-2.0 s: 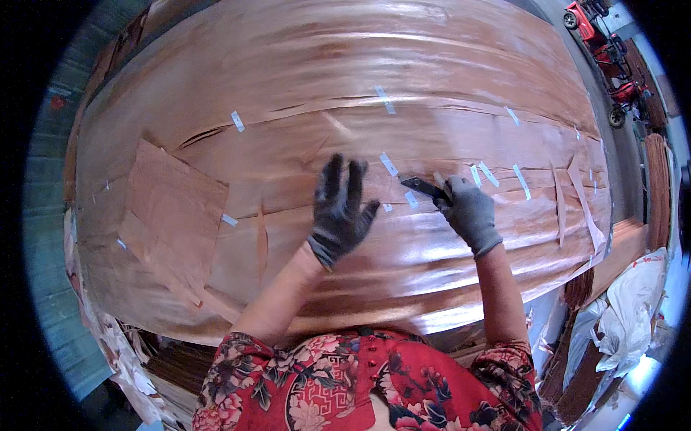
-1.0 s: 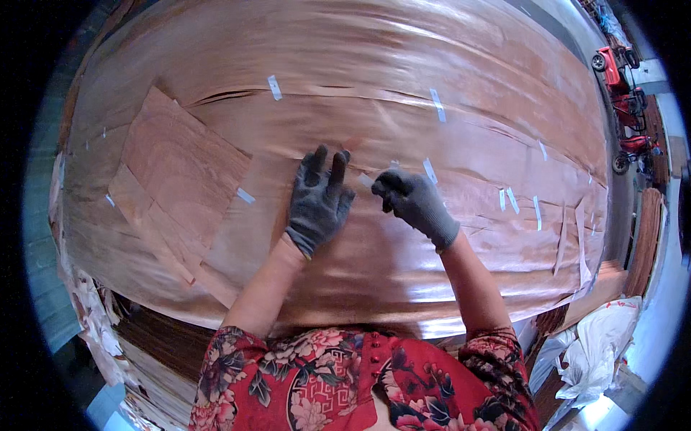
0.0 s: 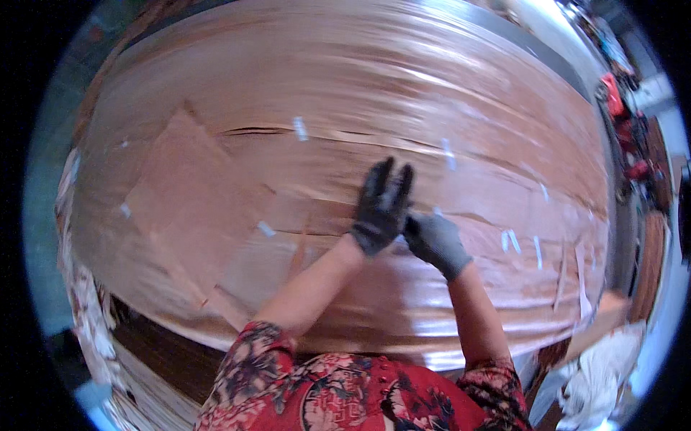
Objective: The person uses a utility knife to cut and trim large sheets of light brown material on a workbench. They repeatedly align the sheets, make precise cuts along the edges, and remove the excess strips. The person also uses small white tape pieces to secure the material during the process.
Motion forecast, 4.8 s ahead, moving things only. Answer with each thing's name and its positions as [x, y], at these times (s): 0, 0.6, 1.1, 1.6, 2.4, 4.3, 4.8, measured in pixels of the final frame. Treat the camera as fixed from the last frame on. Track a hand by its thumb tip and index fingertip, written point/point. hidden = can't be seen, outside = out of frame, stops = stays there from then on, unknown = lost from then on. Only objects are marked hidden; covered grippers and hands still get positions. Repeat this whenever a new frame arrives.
short white tape piece: hidden hidden [331, 212] [267, 113] [261, 127] [253, 124] [258, 132]
short white tape piece: [389, 218] [402, 224] stops
left hand: [410, 200]/[408, 166] [390, 185]/[372, 142] [262, 145]/[258, 126] [258, 141]/[238, 114] [262, 148]/[252, 116] [269, 138]/[255, 108] [270, 140]/[251, 113]
right hand: [403, 227]/[410, 228] [396, 289]/[396, 281] [348, 210]/[352, 225] [282, 108]/[286, 119] [282, 134]/[280, 120] [290, 135]/[295, 128] [276, 134]/[304, 137]

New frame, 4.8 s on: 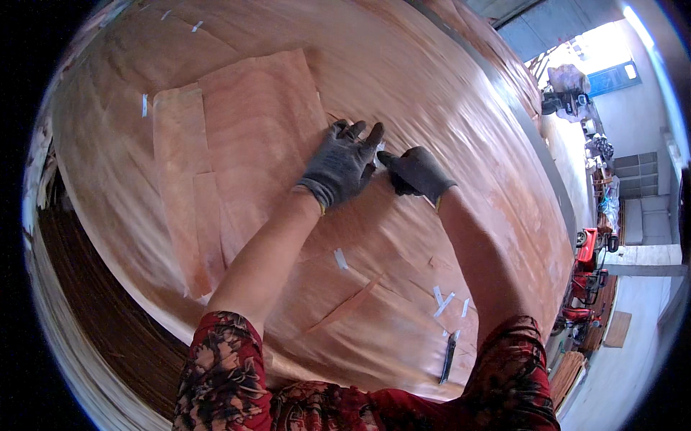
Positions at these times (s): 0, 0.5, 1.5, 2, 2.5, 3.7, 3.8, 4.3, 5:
left hand: [374, 165]/[378, 127] [366, 167]/[370, 126] [327, 133]/[343, 110] [321, 132]/[336, 109] [329, 131]/[347, 110] [341, 131]/[350, 103] [354, 137]/[359, 109] [439, 306]/[459, 280] [231, 315]/[220, 289]
right hand: [377, 160]/[399, 182] [375, 140]/[396, 155] [426, 261]/[458, 241] [482, 296]/[505, 290] [496, 322]/[512, 322] [430, 357]/[441, 356] [434, 359]/[442, 359] [429, 360]/[449, 355] [446, 356]/[461, 353]

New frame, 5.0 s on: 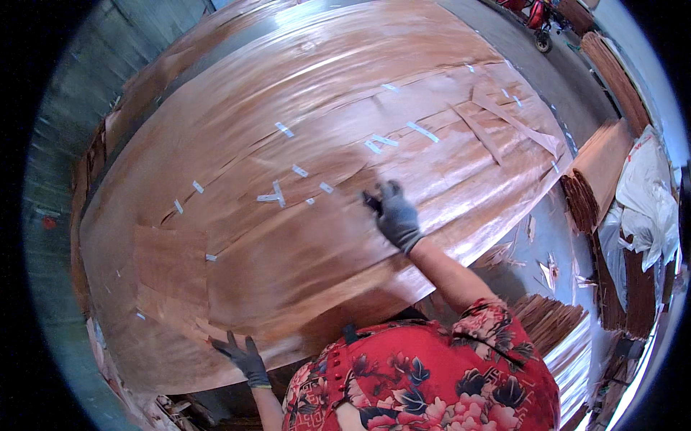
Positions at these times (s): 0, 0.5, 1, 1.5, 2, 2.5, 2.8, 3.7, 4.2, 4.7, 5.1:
black utility knife: [373, 201] [491, 135] [503, 128] [532, 221] [375, 302] [212, 346] [230, 371] [194, 289] [176, 216] stops
wide veneer offcut with strips: [171, 275] [171, 275] [171, 275] [171, 275] [171, 275] [181, 290] [195, 324] [155, 356] [152, 332] stops
tapered veneer strip: [518, 124] [518, 124] [524, 141] [490, 168] [435, 208] stops
narrow veneer strip: [478, 133] [466, 128] [485, 111] hidden hidden hidden hidden hidden hidden hidden hidden
left hand: [247, 338]/[226, 331] [271, 363]/[252, 361] [280, 375]/[262, 372] [278, 390]/[251, 388] [266, 417]/[249, 419] [244, 409]/[236, 407] [230, 358]/[216, 367] [167, 363]/[158, 361] [175, 340]/[165, 346] [183, 347]/[174, 353] [183, 348]/[173, 354]
right hand: [378, 201]/[389, 182] [492, 141]/[494, 136] [505, 134]/[506, 131] [521, 220]/[529, 205] [243, 330]/[228, 296] [222, 342]/[222, 337] [240, 374]/[240, 370] [199, 268]/[206, 266] [196, 212]/[192, 201] [192, 212]/[196, 208] [197, 214]/[199, 208]

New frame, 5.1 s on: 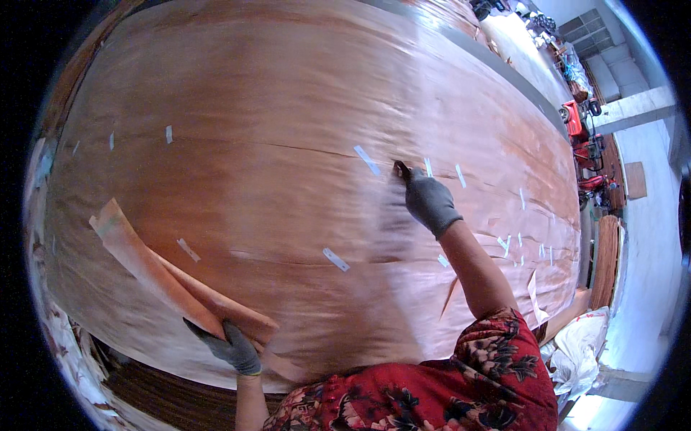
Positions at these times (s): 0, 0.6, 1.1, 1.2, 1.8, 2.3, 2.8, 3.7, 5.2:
black utility knife: [403, 170] [428, 165] [417, 154] [421, 152] [439, 246] [426, 309] [374, 358] [120, 331] [65, 286]
wide veneer offcut with strips: [178, 286] [178, 276] [176, 279] [174, 277] [179, 267] [154, 359] outside [124, 395] hidden
small pointed veneer sliver: [448, 296] [448, 296] [448, 296] [448, 296] [448, 296] [430, 290] hidden hidden hidden
left hand: [225, 321]/[192, 320] [223, 316]/[191, 313] [221, 316]/[187, 315] [219, 317]/[187, 316] [219, 305]/[185, 299] [187, 406]/[170, 394] outside outside unknown
right hand: [414, 182]/[416, 176] [420, 175]/[422, 154] [407, 164]/[417, 168] [405, 160]/[414, 167] [430, 253]/[435, 242] [413, 322]/[414, 309] [370, 358]/[367, 349] [125, 328]/[124, 316] [68, 266]/[66, 258]

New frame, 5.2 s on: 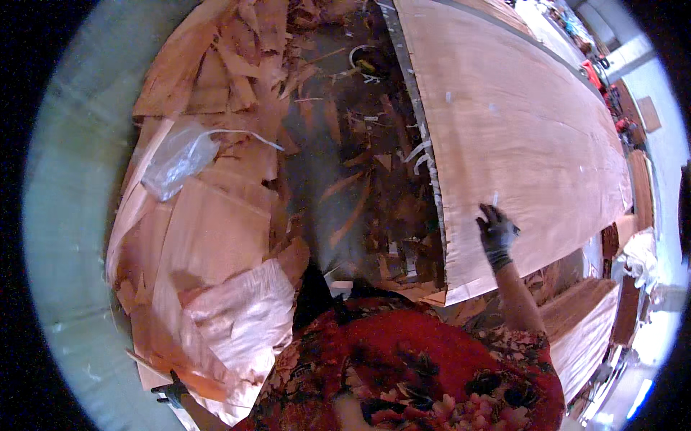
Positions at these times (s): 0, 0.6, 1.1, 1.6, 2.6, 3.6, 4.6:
black utility knife: [512, 227] [499, 208] stops
wide veneer offcut with strips: [184, 379] [205, 243] [205, 243] hidden hidden hidden hidden
white tape strip: [416, 152] [412, 151] [394, 147] [380, 108] [445, 167] hidden [578, 329]
left hand: [166, 368]/[147, 380] [190, 291]/[162, 271] [226, 195]/[211, 165] [374, 105]/[377, 112] [438, 152]/[442, 154] [494, 405]/[490, 404] [576, 329]/[576, 325]
right hand: [475, 218]/[477, 206] [401, 154]/[396, 156] [420, 134]/[409, 130] [380, 108]/[377, 110] [421, 257]/[433, 251] [479, 395]/[488, 384] [575, 332]/[572, 328]

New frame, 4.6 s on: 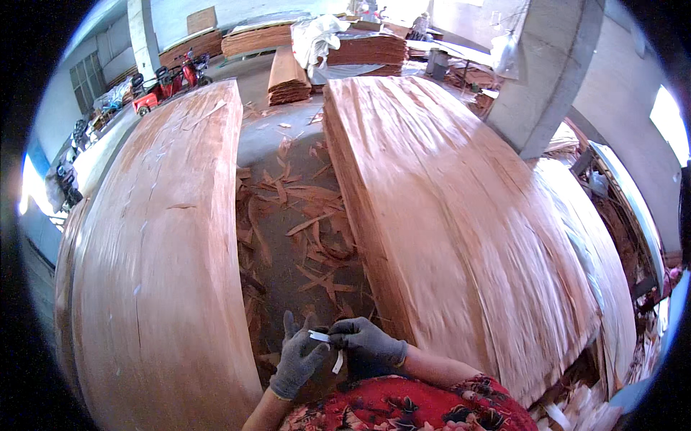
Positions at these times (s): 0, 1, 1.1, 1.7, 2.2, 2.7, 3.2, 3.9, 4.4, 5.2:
white tape strip: [322, 338] [186, 141] [185, 141] [124, 176] [115, 211] [113, 209] [113, 216] [114, 220] hidden hidden
left hand: [322, 343]/[317, 332] [160, 97]/[156, 97] [158, 99]/[155, 102] [119, 236]/[102, 235] [116, 228]/[103, 224] [118, 223]/[111, 219] [114, 225]/[99, 224] [115, 225]/[100, 221] [116, 223]/[101, 216] [122, 226]/[119, 223]
right hand: [329, 339]/[324, 340] [188, 143]/[189, 147] [184, 142]/[185, 146] [126, 173]/[127, 181] [116, 207]/[117, 213] [115, 205]/[116, 212] [113, 211]/[116, 216] [113, 217]/[119, 218] stops

